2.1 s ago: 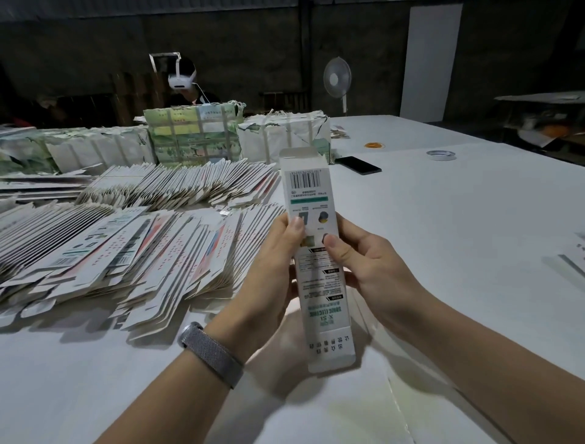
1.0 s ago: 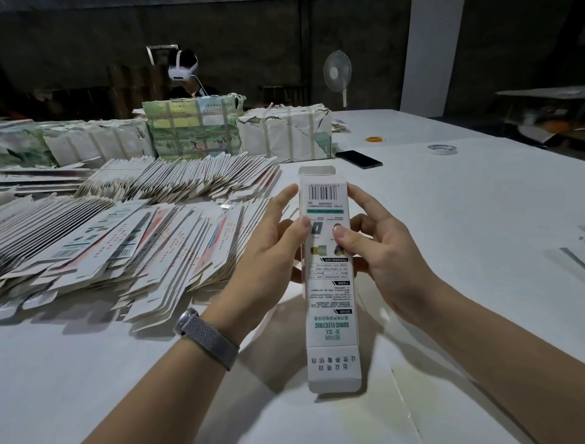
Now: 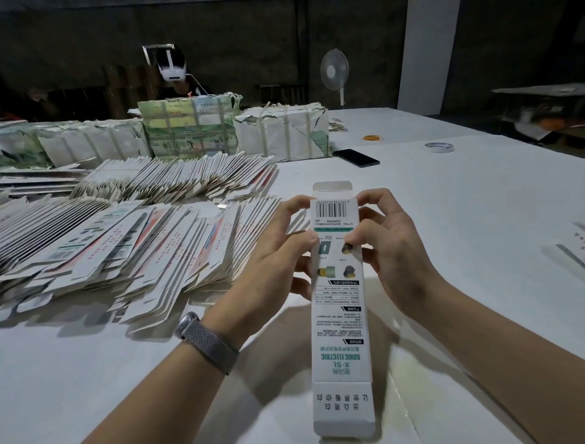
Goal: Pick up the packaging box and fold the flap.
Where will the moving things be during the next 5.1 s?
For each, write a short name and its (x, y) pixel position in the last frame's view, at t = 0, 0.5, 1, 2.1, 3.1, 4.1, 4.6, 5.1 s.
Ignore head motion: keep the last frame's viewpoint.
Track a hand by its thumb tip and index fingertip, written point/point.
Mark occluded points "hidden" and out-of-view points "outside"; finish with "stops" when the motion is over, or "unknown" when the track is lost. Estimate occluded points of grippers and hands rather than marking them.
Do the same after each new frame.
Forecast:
white toothbrush packaging box: (338, 293) (347, 295) (351, 298) (360, 313) (368, 315) (336, 318) (339, 303) (340, 304)
left hand: (313, 235)/(325, 209) (319, 234)/(323, 214) (323, 233)/(327, 213) (332, 246)/(338, 225) (339, 252)/(347, 225) (326, 256)/(344, 226) (315, 240)/(326, 212) (317, 241)/(325, 214)
right hand: (349, 236)/(350, 212) (352, 234)/(361, 205) (354, 239)/(337, 205) (342, 222)/(337, 224) (349, 220)/(342, 229) (342, 219)/(346, 234) (331, 225)/(340, 198) (333, 223)/(341, 208)

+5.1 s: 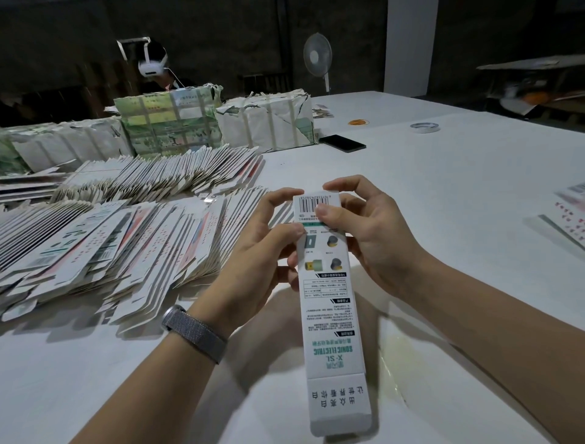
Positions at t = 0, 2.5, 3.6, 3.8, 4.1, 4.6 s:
white toothbrush packaging box: hidden hidden (290, 189) (311, 213) (321, 259) (310, 266)
left hand: (301, 227)/(307, 200) (280, 220)/(291, 214) (257, 212)/(268, 170) (293, 228)/(281, 183) (316, 238)/(321, 202) (272, 198)/(324, 204)
right hand: (316, 208)/(324, 193) (390, 238)/(379, 223) (298, 199)/(300, 180) (311, 187)/(341, 161) (323, 217)/(333, 180) (307, 221)/(299, 191)

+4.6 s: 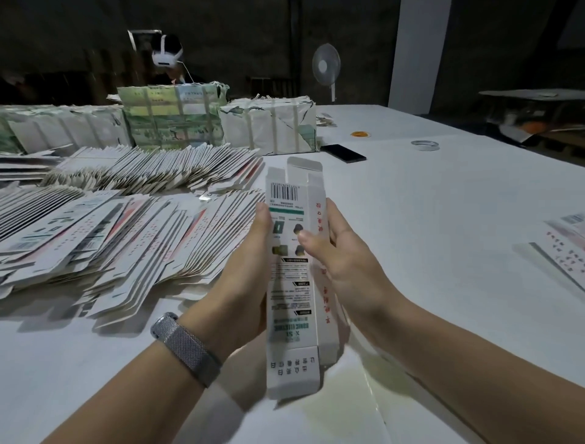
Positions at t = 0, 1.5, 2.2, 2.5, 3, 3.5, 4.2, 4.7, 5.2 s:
white toothbrush packaging box: (300, 275) (316, 275) (324, 291) (327, 297) (323, 297) (330, 300) (333, 313) (334, 318) (343, 320)
left hand: (267, 203)/(319, 213) (298, 223)/(279, 180) (306, 229)/(307, 201) (308, 226)/(310, 208) (305, 225)/(304, 202) (310, 227)/(296, 211) (320, 238)/(309, 220) (325, 245)/(314, 228) (331, 257)/(323, 222)
right hand: (301, 229)/(295, 198) (318, 223)/(313, 175) (332, 224)/(324, 205) (332, 222)/(333, 215) (330, 218)/(326, 209) (328, 218)/(332, 186) (324, 215)/(324, 220) (325, 221)/(328, 231) (323, 214)/(332, 227)

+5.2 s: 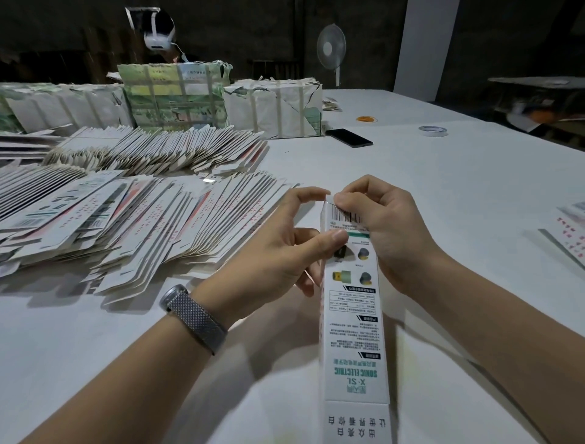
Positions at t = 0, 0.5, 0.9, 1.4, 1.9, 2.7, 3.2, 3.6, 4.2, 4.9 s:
white toothbrush packaging box: (353, 299) (348, 299) (333, 281) (331, 280) (325, 266) (522, 226) outside hidden hidden hidden
left hand: (342, 236)/(333, 202) (339, 228)/(333, 200) (324, 208)/(318, 186) (323, 206)/(315, 184) (306, 194)/(289, 175) (336, 227)/(343, 166) (302, 231)/(299, 193) (322, 238)/(323, 224) (258, 210)/(252, 185) (237, 218)/(257, 179)
right hand: (333, 194)/(343, 207) (338, 189)/(339, 205) (340, 191)/(341, 170) (330, 192)/(340, 183) (301, 223)/(306, 176) (470, 214)/(470, 167) outside (565, 210)/(546, 192) (291, 220)/(281, 215) (304, 220)/(291, 219)

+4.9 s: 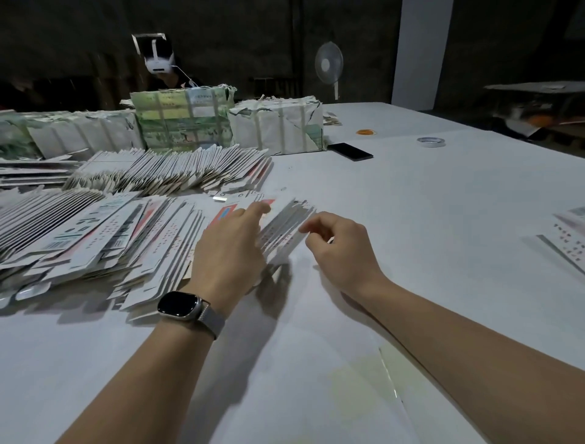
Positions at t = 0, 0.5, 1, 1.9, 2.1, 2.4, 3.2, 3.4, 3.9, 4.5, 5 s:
white toothbrush packaging box: (279, 233) (308, 221) (312, 236) (295, 245) (298, 248) (314, 247) (317, 243) (318, 245) (318, 243) (324, 253) (327, 269)
left hand: (248, 234)/(265, 197) (296, 215)/(286, 177) (297, 212)/(317, 203) (264, 197)/(319, 215) (274, 205)/(315, 215) (293, 208)/(326, 215) (312, 209)/(339, 210) (306, 209)/(317, 189) (306, 209)/(312, 188) (309, 220)/(314, 213) (324, 241)/(309, 185)
right hand: (311, 234)/(299, 234) (303, 201)/(326, 167) (326, 219)/(334, 191) (310, 231)/(313, 204) (310, 230)/(318, 199) (314, 223)/(326, 190) (318, 219)/(318, 190) (320, 218)/(315, 190) (323, 216)/(318, 192) (331, 208)/(313, 200) (333, 227)/(316, 185)

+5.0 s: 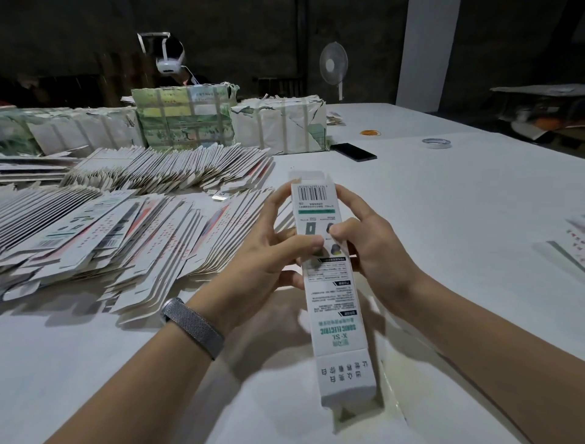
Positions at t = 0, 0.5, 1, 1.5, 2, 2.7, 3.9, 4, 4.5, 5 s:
white toothbrush packaging box: (327, 275) (321, 288) (310, 288) (311, 291) (315, 293) (346, 308) (345, 313) (344, 315) (336, 317) (333, 308)
left hand: (324, 245)/(310, 185) (322, 245)/(319, 199) (318, 244)/(315, 202) (315, 245)/(314, 211) (316, 244)/(315, 209) (347, 252)/(330, 214) (345, 259)/(334, 214) (351, 254)/(336, 212) (341, 263)/(331, 208) (335, 250)/(328, 216)
right hand: (335, 230)/(317, 185) (336, 219)/(325, 214) (331, 221)/(335, 204) (328, 224)/(325, 207) (327, 219)/(322, 202) (333, 213)/(341, 215) (336, 220)/(319, 216) (338, 220)/(319, 216) (334, 226)/(318, 225) (331, 218)/(316, 208)

